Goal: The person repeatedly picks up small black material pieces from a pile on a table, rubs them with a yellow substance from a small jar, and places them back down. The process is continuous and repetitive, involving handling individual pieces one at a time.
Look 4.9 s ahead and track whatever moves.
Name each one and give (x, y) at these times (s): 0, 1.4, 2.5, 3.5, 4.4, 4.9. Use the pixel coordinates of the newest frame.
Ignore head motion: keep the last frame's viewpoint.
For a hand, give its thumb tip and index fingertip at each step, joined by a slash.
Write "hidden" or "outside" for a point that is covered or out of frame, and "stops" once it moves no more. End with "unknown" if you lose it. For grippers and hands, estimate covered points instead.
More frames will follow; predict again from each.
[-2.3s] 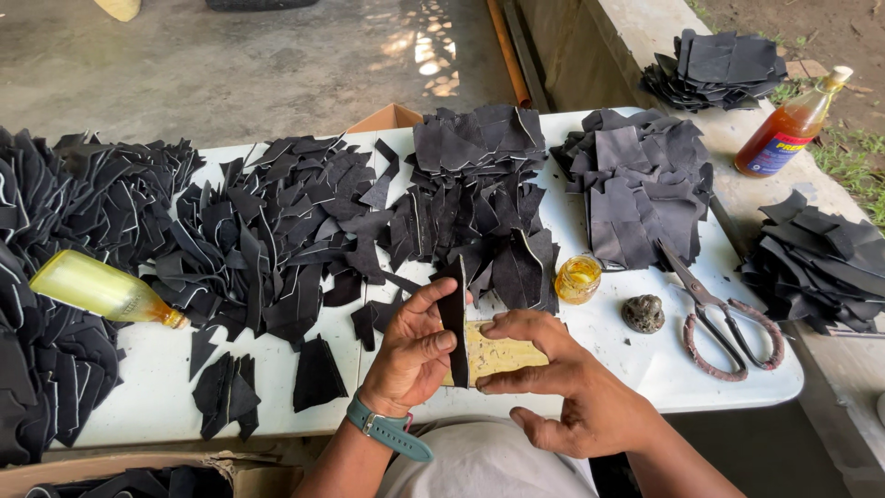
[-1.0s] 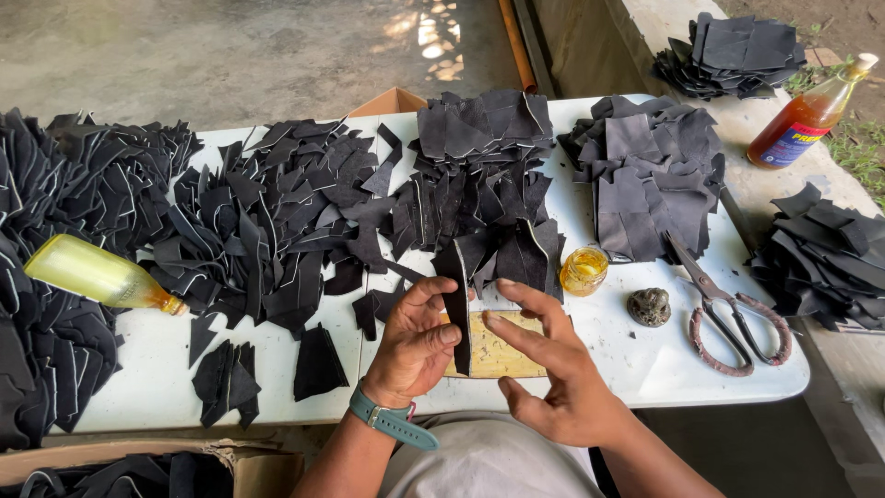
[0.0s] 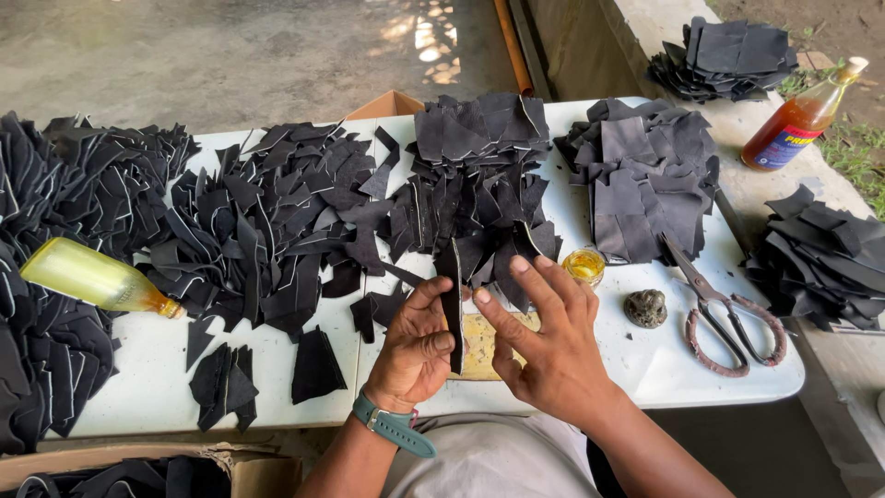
black tapered material piece: (452, 304) (464, 334) (453, 231) hidden hidden hidden
black flared material piece: (364, 249) (364, 249) hidden hidden (452, 325) (444, 315)
left hand: (450, 342)/(450, 285) (458, 340)/(464, 299) (443, 229)/(445, 220) (347, 224)/(339, 219) (448, 291)/(445, 279) (437, 276)/(431, 267)
right hand: (506, 339)/(478, 299) (494, 365)/(480, 315) (581, 335)/(608, 273) (544, 359)/(550, 294) (483, 349)/(509, 277) (482, 346)/(511, 279)

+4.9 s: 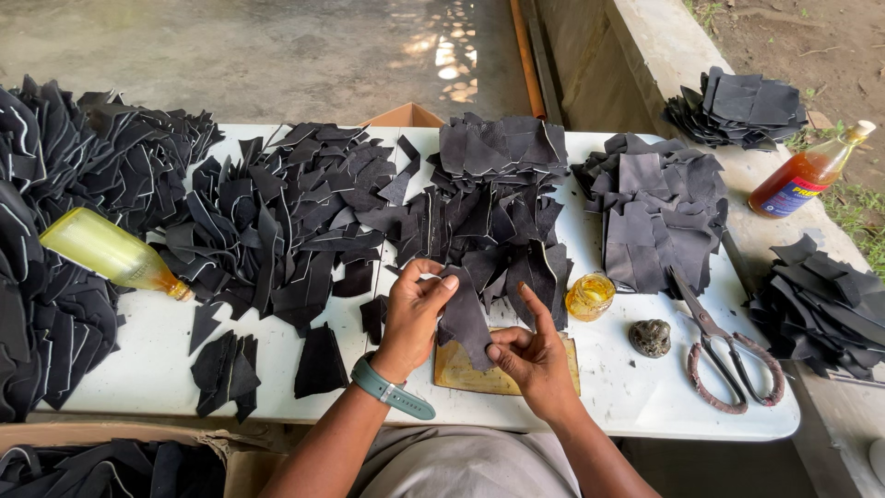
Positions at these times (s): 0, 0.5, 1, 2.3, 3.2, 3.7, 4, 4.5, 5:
black flared material piece: (465, 317) (474, 312) (469, 312) (487, 345) (509, 353) (492, 338) (498, 328) (491, 331) (488, 317)
left hand: (452, 280)/(447, 271) (457, 331)/(472, 268) (460, 319)/(470, 263) (477, 332)/(480, 301) (494, 338)/(501, 299) (483, 321)/(486, 285) (484, 314)/(478, 292) (482, 334)/(485, 288) (475, 339)/(480, 281)
right hand: (490, 352)/(522, 289) (497, 347)/(531, 286) (492, 352)/(525, 288) (615, 344)/(608, 301) (545, 379)/(526, 322) (528, 405)/(508, 363) (501, 372)/(533, 301) (509, 416)/(495, 354) (519, 400)/(508, 340)

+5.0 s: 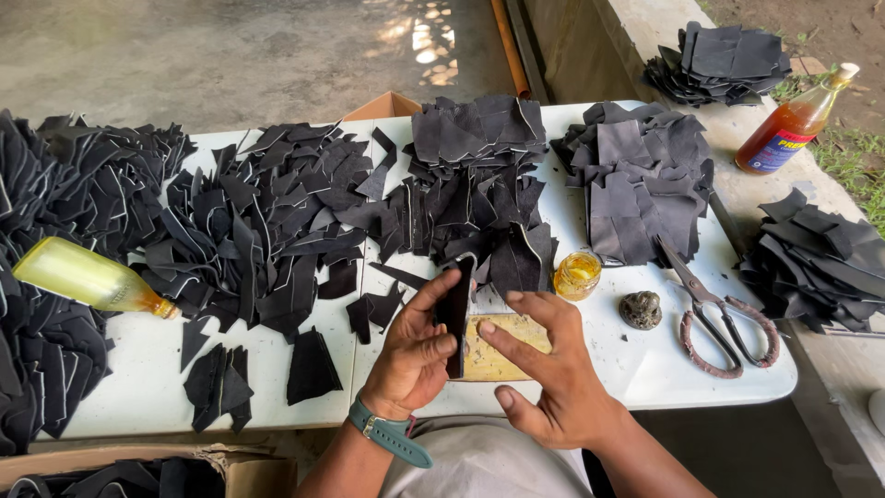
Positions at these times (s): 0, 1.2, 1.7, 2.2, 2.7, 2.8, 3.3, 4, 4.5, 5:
black flared material piece: (455, 318) (454, 340) (458, 361) (453, 333) (452, 356) (451, 361) (412, 332) (484, 268) hidden hidden
left hand: (451, 340)/(456, 279) (445, 329)/(445, 289) (455, 345)/(455, 301) (458, 332)/(453, 307) (452, 350)/(456, 299) (451, 355)/(456, 304) (405, 332)/(414, 316) (474, 271)/(480, 265) (386, 255)/(390, 242) (343, 268)/(340, 254)
right hand: (498, 400)/(482, 339) (517, 421)/(497, 377) (505, 372)/(488, 328) (504, 381)/(475, 333) (512, 365)/(478, 334) (516, 349)/(482, 315) (564, 337)/(577, 279) (565, 339)/(584, 286) (544, 353)/(554, 294) (528, 372)/(537, 313)

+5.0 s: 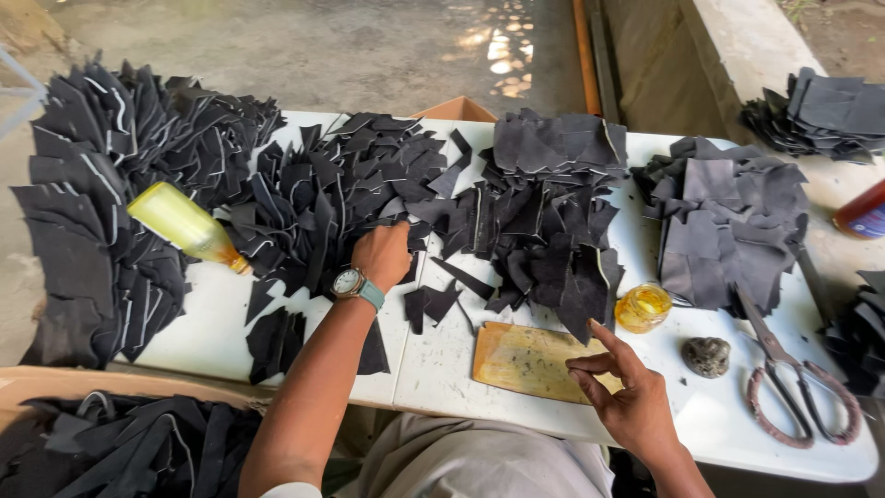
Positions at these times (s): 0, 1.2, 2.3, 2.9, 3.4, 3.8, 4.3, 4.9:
black rectangular material piece: hidden (479, 327) (501, 329) (498, 330) (501, 330) (505, 327) (514, 349) (531, 344)
left hand: (401, 252)/(400, 239) (467, 306)/(458, 298) (478, 295)/(482, 274) (477, 294)/(483, 272) (486, 291)/(492, 278) (496, 321)/(507, 293) (514, 356)/(527, 315) (519, 358)/(517, 284)
right hand: (574, 378)/(592, 322) (636, 326)/(637, 298) (521, 358)/(551, 290) (519, 361)/(552, 289) (520, 361)/(555, 290) (522, 358)/(558, 288) (534, 338)/(575, 284) (557, 315)/(591, 260)

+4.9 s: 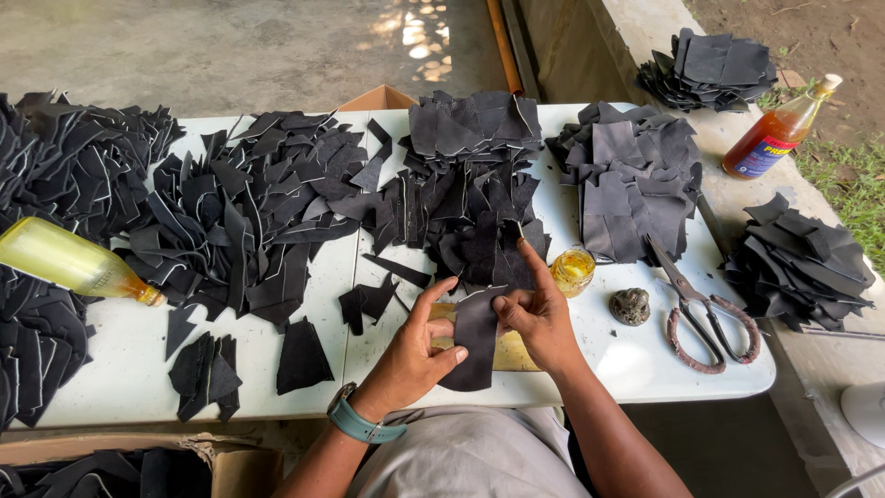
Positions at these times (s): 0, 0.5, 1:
left hand: (464, 354)/(454, 279) (460, 361)/(442, 283) (457, 369)/(476, 332)
right hand: (497, 304)/(524, 245) (493, 285)/(522, 229) (484, 299)/(512, 242)

